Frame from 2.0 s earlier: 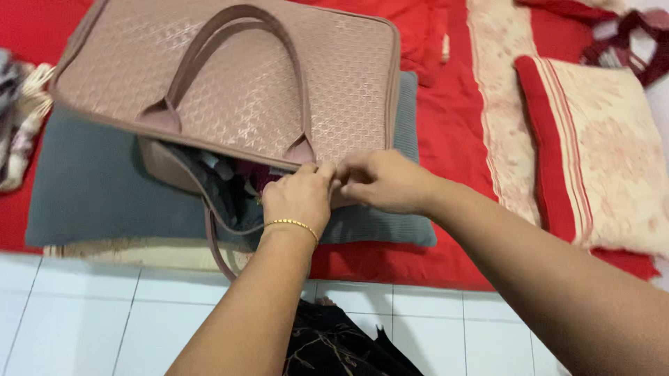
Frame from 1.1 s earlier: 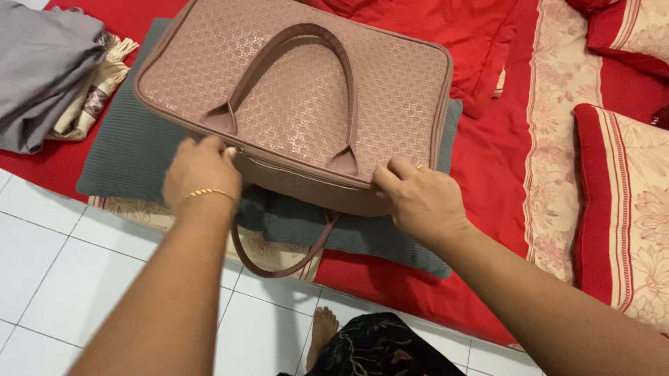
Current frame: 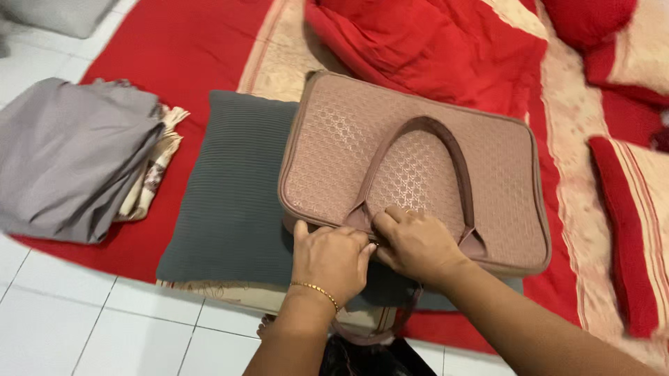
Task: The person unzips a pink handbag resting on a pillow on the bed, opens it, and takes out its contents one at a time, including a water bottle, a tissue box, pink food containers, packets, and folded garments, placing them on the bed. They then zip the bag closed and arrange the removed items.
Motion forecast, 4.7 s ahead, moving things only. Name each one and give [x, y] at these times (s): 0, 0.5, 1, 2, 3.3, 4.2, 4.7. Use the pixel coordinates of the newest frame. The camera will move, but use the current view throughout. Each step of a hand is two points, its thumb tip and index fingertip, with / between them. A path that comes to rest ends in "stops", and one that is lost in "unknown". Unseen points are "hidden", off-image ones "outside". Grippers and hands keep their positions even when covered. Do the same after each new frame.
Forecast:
pink handbag: [413, 172] [427, 181] [443, 206] [474, 252] [455, 273] [456, 279] [462, 272]
left hand: [370, 247]/[361, 250] [287, 172]/[284, 174] [325, 165]/[321, 159] [389, 175]/[388, 157] [375, 163]/[371, 167] [378, 169]/[376, 160] [367, 226]/[341, 234]
right hand: [374, 249]/[383, 226] [360, 256]/[382, 234] [366, 170]/[377, 155] [376, 169]/[394, 144] [362, 162]/[364, 152] [297, 278]/[302, 266] [331, 260]/[331, 251]

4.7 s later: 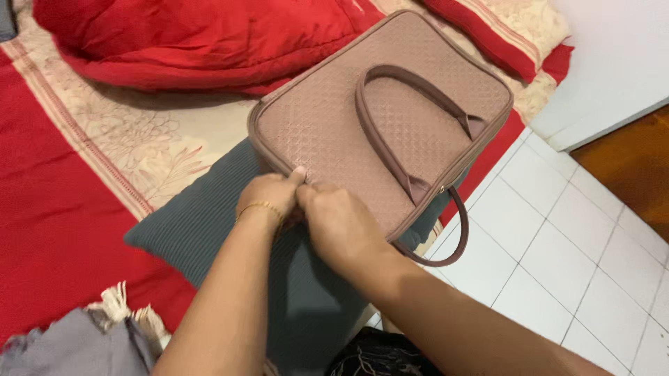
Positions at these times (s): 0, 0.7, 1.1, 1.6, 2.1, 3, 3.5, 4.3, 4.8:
pink handbag: [382, 123] [370, 134] [365, 125] [368, 119] [371, 118] [371, 104] [373, 96] [376, 111] [372, 110]
left hand: [302, 167]/[293, 194] [287, 174]/[268, 187] [288, 189]/[281, 198] [296, 205]/[289, 208] [306, 213]/[300, 214] [311, 179]/[307, 184] [336, 191]/[330, 184] [328, 165]/[310, 178] [321, 159]/[305, 173]
right hand: [312, 207]/[304, 202] [399, 196]/[403, 195] [387, 203]/[372, 178] [359, 244]/[379, 230] [337, 203]/[336, 220] [345, 169]/[318, 197] [326, 177]/[326, 182] [347, 201]/[356, 202] [349, 200]/[358, 201]

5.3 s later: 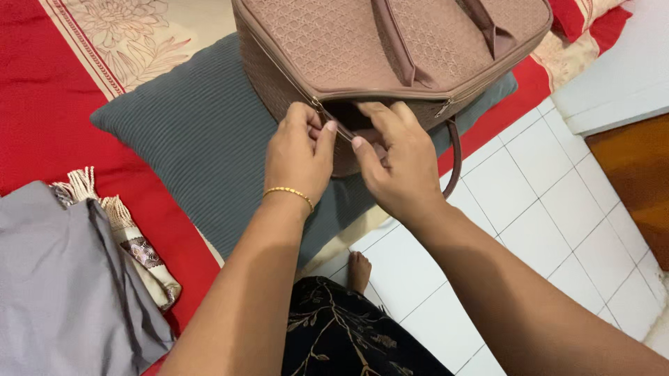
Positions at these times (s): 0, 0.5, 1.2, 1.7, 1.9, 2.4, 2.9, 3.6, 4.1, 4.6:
pink handbag: [389, 37] [386, 17] [377, 21] [380, 31] [376, 31] [389, 39] [388, 33] [392, 36] [386, 28] [388, 40]
left hand: [329, 123]/[316, 126] [291, 111]/[288, 108] [256, 71]/[245, 70] [287, 96]/[275, 97] [272, 91]/[262, 92] [281, 94]/[272, 98] [301, 104]/[291, 102] [301, 73]/[279, 95] [290, 75]/[269, 73] [300, 81]/[280, 93]
right hand: [360, 141]/[361, 106] [338, 151]/[347, 82] [333, 164]/[336, 80] [338, 165]/[337, 56] [331, 167]/[323, 79] [299, 129]/[293, 104] [301, 76]/[302, 102] [307, 104]/[311, 117] [316, 114]/[326, 118] [318, 123]/[328, 124]

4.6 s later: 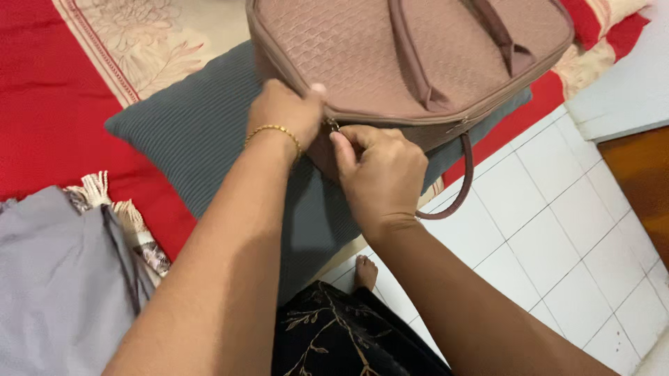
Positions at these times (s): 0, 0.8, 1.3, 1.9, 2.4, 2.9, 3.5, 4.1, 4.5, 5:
pink handbag: [406, 50] [403, 57] [381, 65] [355, 47] [341, 34] [316, 30] [305, 35] [351, 16] [367, 16] [376, 19]
left hand: [313, 89]/[292, 101] [314, 91]/[297, 97] [405, 163]/[412, 153] [371, 151]/[356, 134] [375, 126]/[370, 114] [339, 124]/[326, 127] [198, 184]/[188, 188] [258, 142]/[248, 144] [269, 115]/[263, 115] [311, 144]/[300, 138]
right hand: [333, 135]/[342, 135] [343, 137]/[356, 142] [425, 137]/[424, 148] [402, 124]/[397, 133] [385, 124]/[378, 119] [351, 133]/[343, 99] [319, 118]/[313, 101] [302, 133]/[285, 124] [346, 141]/[319, 120] [339, 154]/[327, 123]

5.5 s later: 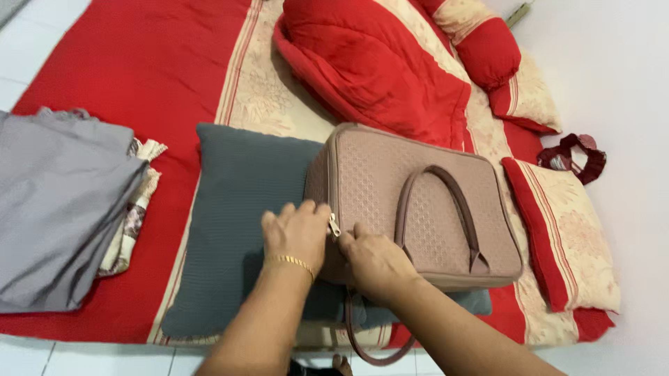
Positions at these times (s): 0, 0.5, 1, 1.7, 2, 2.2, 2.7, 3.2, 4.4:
left hand: [314, 230]/[319, 217] [332, 227]/[313, 212] [323, 225]/[309, 230] [326, 229]/[309, 216] [332, 237]/[323, 240] [340, 230]/[321, 231] [325, 233]/[332, 222] [340, 238]/[324, 230] [318, 234]/[318, 236]
right hand: [351, 261]/[351, 247] [340, 274]/[342, 246] [335, 283]/[342, 261] [343, 286]/[351, 259] [344, 286]/[351, 259] [344, 281]/[347, 246] [343, 282]/[349, 254] [343, 284]/[351, 253] [344, 276]/[349, 269]

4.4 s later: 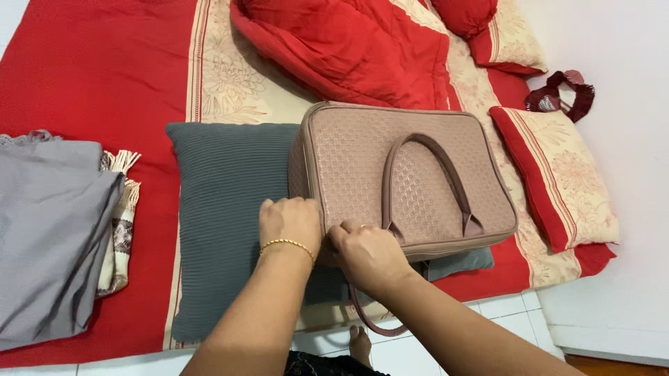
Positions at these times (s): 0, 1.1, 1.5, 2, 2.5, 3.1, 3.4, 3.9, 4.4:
pink handbag: [402, 180] [400, 180] [403, 180] [402, 176] [399, 182] [393, 182] [394, 179] [381, 173] [368, 179]
left hand: [306, 214]/[307, 216] [306, 237]/[299, 237] [313, 245]/[304, 242] [289, 205]/[283, 210] [304, 203]/[294, 203] [296, 205]/[286, 214] [300, 233]/[282, 242] [312, 241]/[280, 232] [349, 208]/[314, 173]
right hand: [337, 251]/[342, 243] [329, 248]/[330, 242] [326, 252]/[331, 245] [312, 237]/[314, 237] [310, 260]/[315, 253] [323, 282]/[324, 263] [340, 257]/[329, 229] [392, 215]/[405, 212] [374, 280]/[364, 267]

